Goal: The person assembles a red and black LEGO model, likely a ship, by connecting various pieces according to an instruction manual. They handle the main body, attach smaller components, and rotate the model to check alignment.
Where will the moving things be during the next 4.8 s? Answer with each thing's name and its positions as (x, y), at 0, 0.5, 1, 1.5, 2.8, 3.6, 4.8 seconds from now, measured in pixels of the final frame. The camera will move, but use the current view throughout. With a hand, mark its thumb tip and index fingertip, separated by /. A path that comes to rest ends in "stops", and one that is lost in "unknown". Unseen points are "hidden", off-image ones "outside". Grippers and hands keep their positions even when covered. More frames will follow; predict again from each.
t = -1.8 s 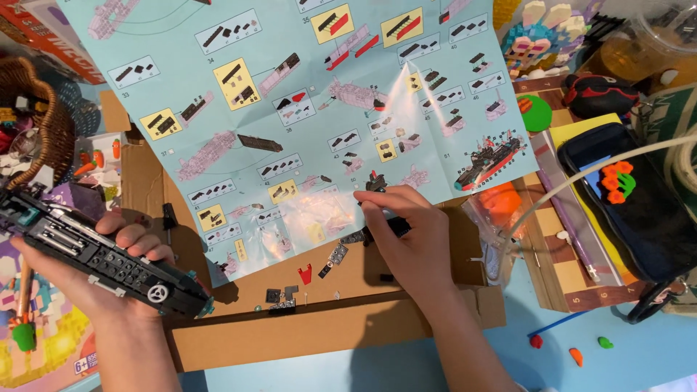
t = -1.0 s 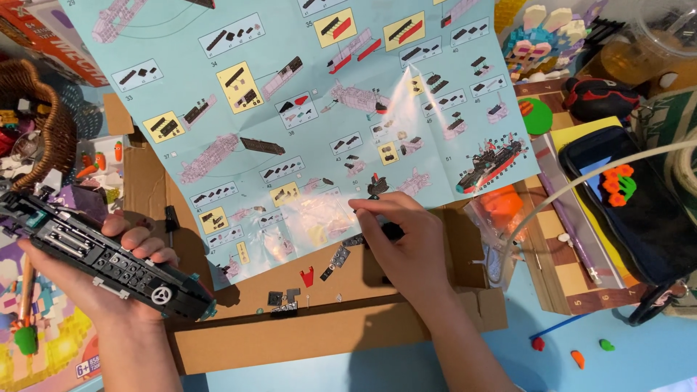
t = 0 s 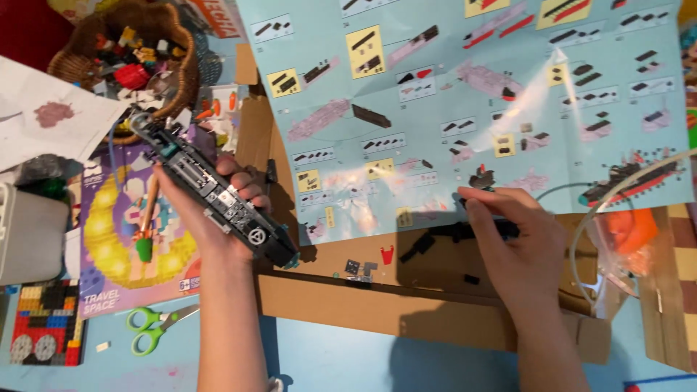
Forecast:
black and red LEGO ship hull: (212, 191) (210, 191) (224, 191) (250, 183) (304, 215) (306, 213) (301, 206)
black LEGO block subassembly: (501, 229) (501, 229) (501, 229) (501, 229) (447, 208) (418, 200) (445, 183)
small black and teal LEGO piece: (464, 201) (472, 200) (494, 212) (578, 202) (491, 216) hidden (477, 196)
left hand: (156, 169)/(223, 174) (150, 170)/(224, 167) (166, 169)/(237, 174) (203, 175)/(262, 162) (310, 198)/(304, 199) (320, 212)/(291, 196) (444, 234)/(401, 172)
right hand: (477, 201)/(464, 190) (483, 200)/(473, 187) (511, 218)/(494, 211) (583, 210)/(558, 184) (459, 227)/(460, 208) (425, 215)/(429, 198) (447, 204)/(452, 178)

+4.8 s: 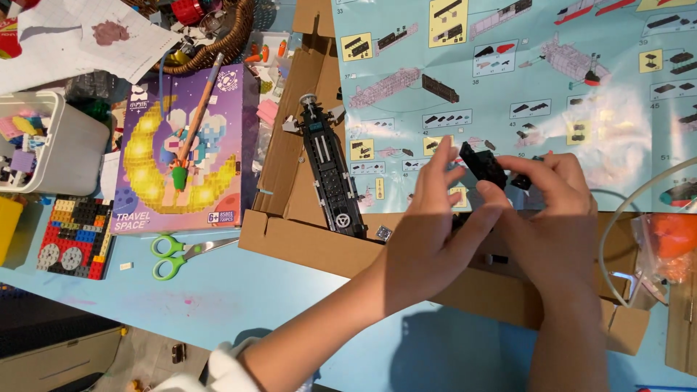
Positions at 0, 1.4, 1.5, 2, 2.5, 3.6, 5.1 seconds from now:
black LEGO block subassembly: (484, 167) (449, 173) (443, 172) (449, 179) (445, 182) (477, 203) (454, 175)
small black and teal LEGO piece: (521, 182) (542, 167) (538, 172) (502, 184) (472, 197) (528, 171) (461, 189)
left hand: (491, 207)/(447, 140) (444, 182)/(432, 160) (437, 181)/(424, 156) (437, 175)/(445, 158) (426, 162)/(456, 170) (470, 210)/(466, 183) (438, 177)/(443, 163)
right hand: (486, 186)/(495, 160) (524, 176)/(552, 159) (513, 179)/(547, 164) (491, 199)/(496, 168) (463, 215)/(463, 171) (541, 183)/(535, 166) (471, 192)/(487, 180)

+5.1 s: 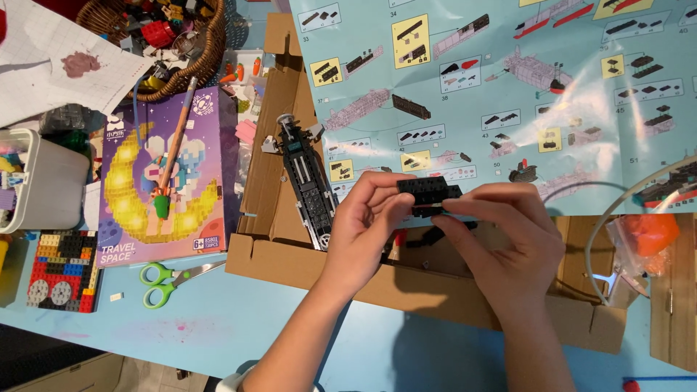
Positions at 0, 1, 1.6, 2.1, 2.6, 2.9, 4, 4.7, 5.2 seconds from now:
black LEGO block subassembly: (427, 192) (425, 192) (426, 195) (425, 190) (427, 199) (427, 192) (418, 203) (423, 206) (432, 198)
left hand: (408, 200)/(412, 185) (426, 215)/(421, 183) (427, 215)/(426, 177) (414, 205)/(418, 178) (424, 220)/(430, 178) (421, 211)/(421, 174) (417, 209)/(405, 185) (424, 216)/(413, 192) (415, 222)/(427, 170)
right hand: (440, 212)/(454, 201) (445, 212)/(449, 199) (443, 214)/(447, 206) (436, 207)/(433, 182) (445, 214)/(440, 184) (442, 213)/(445, 178) (446, 202)/(428, 175) (446, 208)/(437, 181) (439, 215)/(445, 185)

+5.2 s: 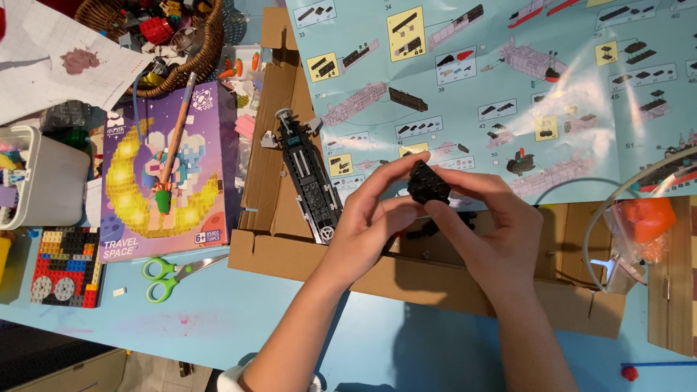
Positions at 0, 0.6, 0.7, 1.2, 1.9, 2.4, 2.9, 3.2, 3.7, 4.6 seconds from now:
black LEGO block subassembly: (428, 184) (429, 186) (428, 185) (429, 187) (476, 217) (500, 223) (485, 226) (498, 222) (495, 222) (505, 215)
left hand: (411, 208)/(423, 157) (403, 191)/(418, 155) (402, 190)/(421, 154) (406, 194)/(409, 171) (409, 288)/(416, 269) (402, 283)/(400, 278) (404, 282)/(402, 279) (403, 279)/(401, 278) (400, 274)/(400, 275) (419, 308)/(413, 275)
right hand: (436, 201)/(441, 172) (423, 203)/(444, 177) (423, 201)/(441, 176) (429, 206)/(433, 174) (473, 244)/(475, 216) (501, 247)/(500, 220) (490, 254)/(492, 235) (496, 249)/(505, 225) (496, 250)/(500, 221) (508, 247)/(522, 222)

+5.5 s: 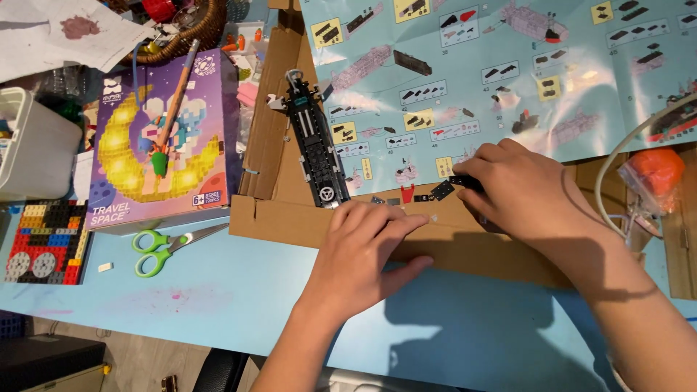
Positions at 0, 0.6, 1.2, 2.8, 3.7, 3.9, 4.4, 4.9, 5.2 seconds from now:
black LEGO block subassembly: (479, 187) (531, 191) stops
small black LEGO slope piece: (461, 180) (496, 149) (435, 85) hidden (414, 131) (405, 120) (404, 209) (407, 269) (410, 306)
brown cardboard box: (430, 212) (430, 212) (430, 212) (430, 212) (430, 212) (430, 212) (430, 212) (441, 218) (437, 229)
left hand: (428, 255)/(426, 217) (435, 187)/(438, 152) (479, 102)/(485, 90) (620, 391)/(612, 329) (421, 143)/(426, 133) (408, 127)/(423, 120) (407, 201)/(424, 201) (445, 261)/(430, 215) (435, 265)/(417, 274)
right hand: (463, 189)/(459, 171) (509, 161)/(506, 148) (356, 307)/(348, 245) (506, 77)/(500, 82) (499, 188)/(486, 181) (508, 182)/(492, 182) (494, 203)/(486, 189) (495, 203)/(476, 184) (491, 214)/(475, 184)

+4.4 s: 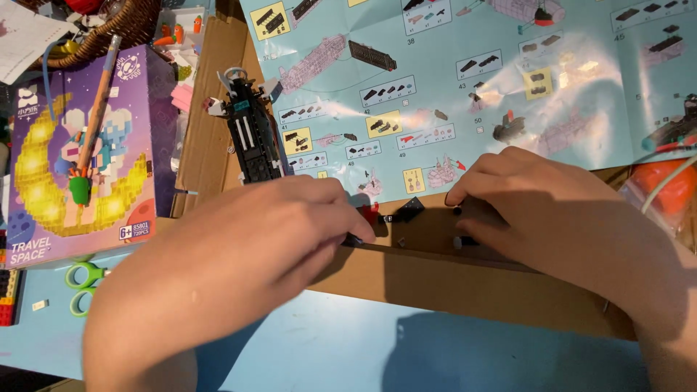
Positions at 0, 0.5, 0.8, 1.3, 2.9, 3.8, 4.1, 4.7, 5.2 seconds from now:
small black LEGO slope piece: (352, 238) (359, 316) (364, 363) outside hidden hidden (385, 260) (353, 249) (358, 240)
small black LEGO grille tile: (548, 205) (548, 205) (548, 205) (548, 205) (548, 205) (546, 199) (506, 214) (401, 251) (397, 234)
brown cardboard box: (403, 237) (408, 238) (401, 253) (395, 266) (427, 254) (370, 285) stops
left hand: (340, 243)/(368, 236) (398, 307)/(379, 251) (381, 317)/(361, 327) (373, 355)/(339, 388) (452, 337)/(432, 336) (409, 291)/(436, 269) (386, 268)/(407, 243) (355, 261)/(358, 244) (359, 255)/(370, 232)
right hand: (466, 225)/(458, 206) (465, 227)/(444, 203) (464, 236)/(446, 197) (512, 197)/(481, 180) outside (569, 204)/(571, 199) (533, 224)/(544, 236) (411, 260)/(398, 242) (405, 249)/(400, 235)

